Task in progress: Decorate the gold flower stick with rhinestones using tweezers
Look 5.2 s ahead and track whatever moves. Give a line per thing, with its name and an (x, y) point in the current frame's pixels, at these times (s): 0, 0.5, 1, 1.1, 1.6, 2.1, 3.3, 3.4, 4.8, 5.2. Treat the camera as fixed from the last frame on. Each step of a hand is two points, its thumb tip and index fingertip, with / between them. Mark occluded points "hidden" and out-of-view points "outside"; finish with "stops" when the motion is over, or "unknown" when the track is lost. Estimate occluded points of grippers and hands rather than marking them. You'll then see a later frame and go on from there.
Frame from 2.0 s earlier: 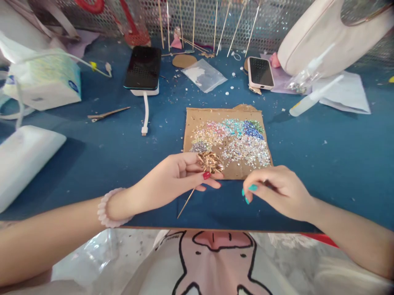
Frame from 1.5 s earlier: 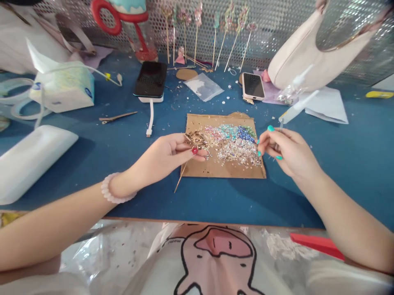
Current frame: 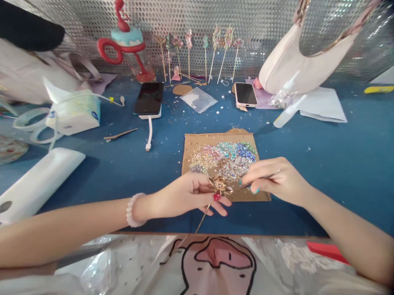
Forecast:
gold flower hair stick: (220, 187) (220, 206) (222, 216) (221, 211) (218, 201) (221, 200) (222, 205) (222, 204) (218, 196) (218, 196)
silver metal tweezers: (260, 179) (248, 193) (249, 192) (250, 191) (249, 180) (247, 177) (254, 179) (254, 179) (254, 181) (265, 182)
left hand: (221, 199)/(226, 201) (221, 216)/(232, 218) (222, 224)/(228, 234) (223, 221)/(227, 232) (226, 214)/(228, 221) (220, 220)/(229, 214) (217, 224)/(227, 226) (217, 224)/(227, 225) (222, 216)/(226, 212) (222, 216)/(226, 214)
right hand: (247, 187)/(245, 190) (236, 201)/(233, 197) (236, 201)/(232, 197) (236, 199)/(231, 196) (237, 187)/(233, 184) (233, 183)/(233, 184) (241, 186)/(242, 187) (241, 186)/(241, 187) (243, 187)/(241, 188) (256, 188)/(255, 190)

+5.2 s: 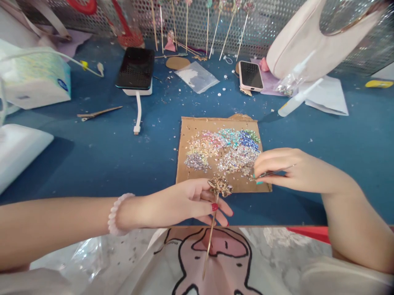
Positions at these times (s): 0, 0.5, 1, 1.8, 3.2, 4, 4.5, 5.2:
silver metal tweezers: (270, 173) (271, 171) (273, 172) (261, 179) hidden hidden hidden (262, 128)
right hand: (260, 179)/(258, 181) (259, 179)/(257, 181) (260, 178)/(258, 181) (244, 187)/(242, 187) unknown

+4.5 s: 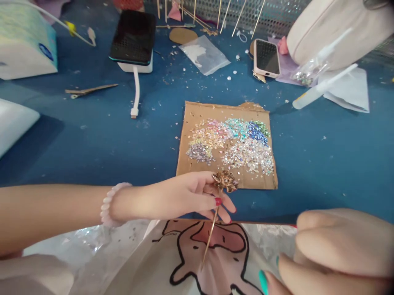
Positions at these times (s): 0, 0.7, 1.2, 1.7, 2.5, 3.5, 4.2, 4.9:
silver metal tweezers: hidden (281, 118) (255, 120) (252, 125) (251, 133) (244, 144) (244, 149) (242, 152)
left hand: (225, 204)/(230, 201) (225, 200)/(227, 203) (223, 202)/(232, 205) (223, 202)/(231, 202) (223, 201)/(233, 201) (223, 204)/(228, 211) (222, 202)/(227, 206) (220, 201)/(227, 203)

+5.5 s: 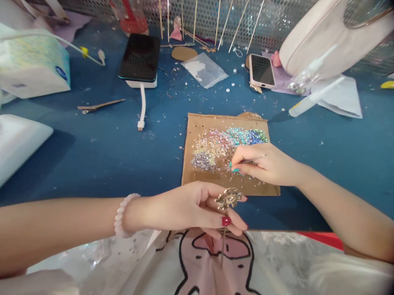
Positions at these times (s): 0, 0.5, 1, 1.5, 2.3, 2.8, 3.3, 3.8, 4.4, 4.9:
gold flower hair stick: (228, 200) (199, 184) (193, 174) (194, 180) (198, 182) stops
silver metal tweezers: (245, 161) (250, 167) (246, 168) (247, 170) (248, 181) (243, 188) (243, 187) (243, 190) (240, 193) (239, 193)
left hand: (233, 222)/(245, 211) (213, 206)/(224, 185) (195, 160)/(219, 167) (198, 166)/(218, 174) (200, 165)/(220, 172) (202, 166)/(221, 172) stops
right hand: (232, 166)/(237, 171) (235, 168)/(238, 174) (232, 169)/(235, 174) (233, 170)/(235, 176) (229, 179)/(227, 184) (221, 182)/(232, 199) (221, 181)/(231, 198) (220, 183)/(233, 199) (221, 186)/(221, 192) (221, 187)/(219, 193)

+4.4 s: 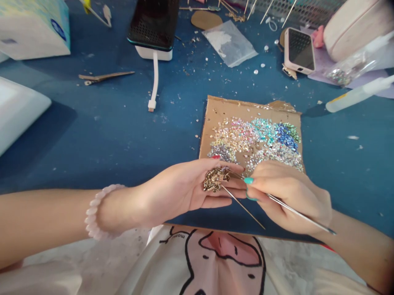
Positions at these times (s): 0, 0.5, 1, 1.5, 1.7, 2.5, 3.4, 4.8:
gold flower hair stick: (217, 180) (217, 181) (217, 180) (216, 180) (216, 180) (216, 180) (216, 180) (219, 171)
silver metal tweezers: (278, 202) (276, 202) (275, 201) (274, 201) (275, 201) (274, 202) (272, 200) (274, 213)
left hand: (222, 160)/(248, 172) (224, 162)/(249, 172) (225, 161)/(249, 172) (224, 160)/(247, 171) (225, 160)/(249, 171) (223, 160)/(248, 168) (225, 161)/(249, 174) (234, 194)/(255, 157)
right hand: (251, 189)/(249, 197) (250, 190)/(247, 197) (248, 189)/(250, 198) (248, 188)/(252, 202) (249, 189)/(254, 204) (249, 188)/(255, 204) (253, 205)/(247, 212) (249, 204)/(278, 225)

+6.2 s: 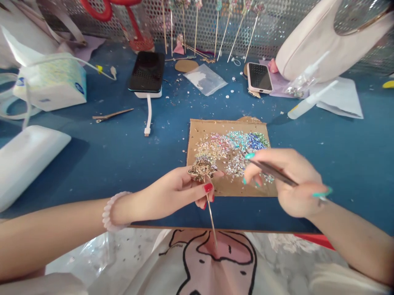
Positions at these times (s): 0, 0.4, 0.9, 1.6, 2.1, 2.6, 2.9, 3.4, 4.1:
silver metal tweezers: (282, 177) (265, 165) (260, 164) (249, 162) stops
right hand: (319, 191)/(245, 171) (247, 165)/(244, 163) (243, 163)/(231, 164) (235, 165)/(235, 167) (235, 165)/(236, 168) stops

